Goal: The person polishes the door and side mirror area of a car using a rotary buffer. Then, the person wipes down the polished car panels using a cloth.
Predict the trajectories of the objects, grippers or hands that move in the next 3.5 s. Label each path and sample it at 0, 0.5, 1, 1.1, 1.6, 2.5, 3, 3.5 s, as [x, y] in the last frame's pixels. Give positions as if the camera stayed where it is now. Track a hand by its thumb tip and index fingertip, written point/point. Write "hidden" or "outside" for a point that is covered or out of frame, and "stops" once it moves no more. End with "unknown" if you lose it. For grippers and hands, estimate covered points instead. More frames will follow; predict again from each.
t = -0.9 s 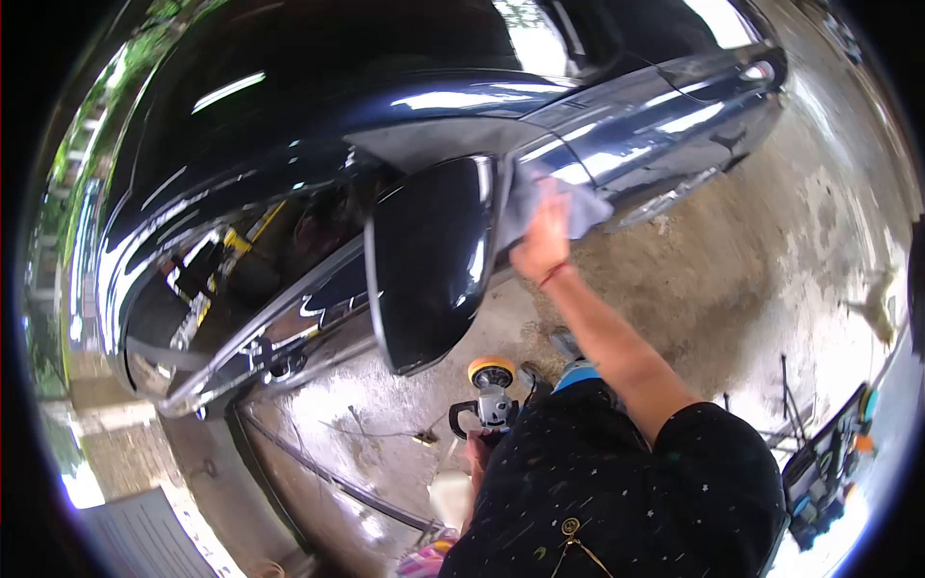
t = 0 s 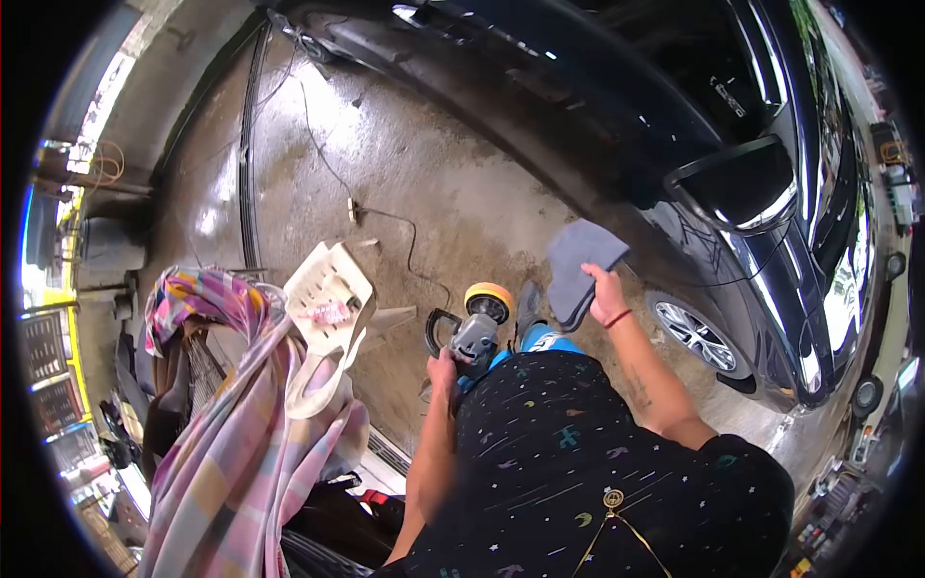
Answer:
rotary buffer with orange pad: [476, 334] [455, 348] [465, 327] [468, 324] [493, 317] [476, 320] [481, 323] [479, 314]
gray and yellow microfiber cloth: [581, 264] [586, 309] [617, 158] [535, 94] [702, 236] [500, 122] [619, 208] [722, 294]
left hand: [446, 345]/[451, 350] [430, 357]/[437, 364] [444, 342]/[446, 344] [447, 342]/[448, 344] [473, 335]/[473, 333] [461, 340]/[460, 339] [465, 342]/[464, 341] [458, 331]/[457, 331]
right hand: [583, 262]/[576, 257] [625, 303]/[622, 294] [614, 164]/[602, 137] [530, 111]/[519, 85] [696, 245]/[690, 214] [503, 134]/[498, 127] [624, 228]/[617, 211] [716, 308]/[726, 280]

